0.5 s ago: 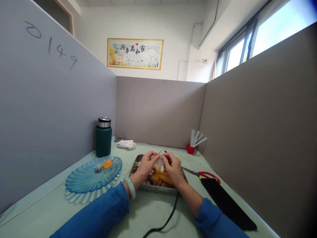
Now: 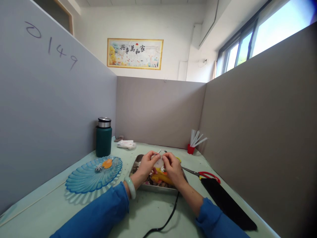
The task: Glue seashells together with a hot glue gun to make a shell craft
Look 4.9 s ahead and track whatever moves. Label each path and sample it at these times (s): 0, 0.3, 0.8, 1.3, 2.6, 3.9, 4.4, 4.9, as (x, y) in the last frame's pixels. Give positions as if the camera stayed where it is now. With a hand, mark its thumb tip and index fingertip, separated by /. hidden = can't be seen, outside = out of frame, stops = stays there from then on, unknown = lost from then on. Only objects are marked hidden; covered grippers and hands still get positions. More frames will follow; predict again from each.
yellow hot glue gun: (161, 178) (161, 178) (161, 178) (161, 178) (169, 153) (165, 156) stops
white seashell craft piece: (159, 161) (159, 161) (159, 162) (159, 162) (150, 156) stops
left hand: (160, 155)/(159, 157) (160, 155)/(159, 157) (160, 154)/(159, 157) (160, 155)/(160, 158) (150, 150)/(150, 151) stops
right hand: (164, 156)/(162, 160) (164, 157)/(162, 160) (164, 156)/(162, 160) (164, 157)/(162, 160) (166, 155)/(165, 159) (160, 161)/(161, 161) stops

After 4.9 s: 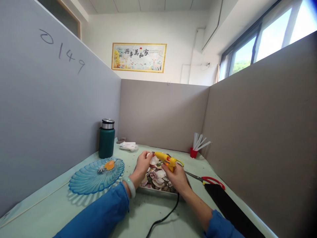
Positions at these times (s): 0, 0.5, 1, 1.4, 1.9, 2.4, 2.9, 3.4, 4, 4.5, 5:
yellow hot glue gun: (167, 160) (169, 159) (168, 160) (168, 160) (168, 159) (168, 160) (168, 160) (167, 160) (169, 159) (162, 175) (164, 180)
white seashell craft piece: (154, 159) (153, 158) (153, 158) (154, 159) (153, 158) (151, 157) (153, 158) (154, 159) (153, 157) (154, 157) (162, 164)
left hand: (154, 153)/(153, 156) (152, 152)/(151, 154) (153, 152)/(152, 155) (154, 152)/(153, 155) (152, 152)/(153, 155) (150, 151)/(150, 152) (153, 151)/(154, 153) (154, 151)/(155, 155) (152, 151)/(153, 154) (153, 151)/(154, 153) (162, 157)/(163, 159)
right hand: (163, 164)/(164, 164) (164, 163)/(165, 161) (164, 164)/(164, 162) (163, 164)/(164, 162) (164, 164)/(164, 162) (164, 164)/(164, 164) (164, 164)/(164, 164) (163, 164)/(164, 164) (166, 162)/(166, 161) (161, 179)/(164, 176) (168, 161)/(168, 166)

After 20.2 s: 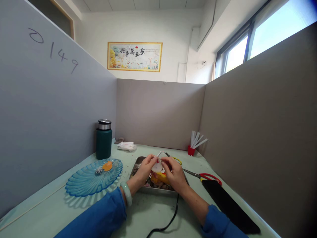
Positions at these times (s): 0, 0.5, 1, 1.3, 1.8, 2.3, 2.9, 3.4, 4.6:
yellow hot glue gun: (160, 178) (160, 178) (160, 178) (161, 176) (165, 166) (164, 158) stops
white seashell craft piece: (157, 166) (156, 167) (156, 167) (151, 162) (148, 159) (149, 159) (150, 161) (150, 161) (148, 159)
left hand: (158, 157)/(158, 162) (158, 157)/(156, 163) (158, 157)/(158, 162) (151, 153)/(151, 156) (148, 152)/(148, 151) (147, 152)/(147, 154) (148, 152)/(148, 154) (149, 153)/(148, 155) (145, 152)/(146, 154)
right hand: (164, 163)/(161, 161) (163, 164)/(159, 162) (164, 163)/(160, 161) (161, 166)/(161, 162) (164, 167)/(164, 168) (160, 165)/(159, 165) (159, 168)/(158, 167) (159, 167)/(159, 167) (161, 169)/(159, 166)

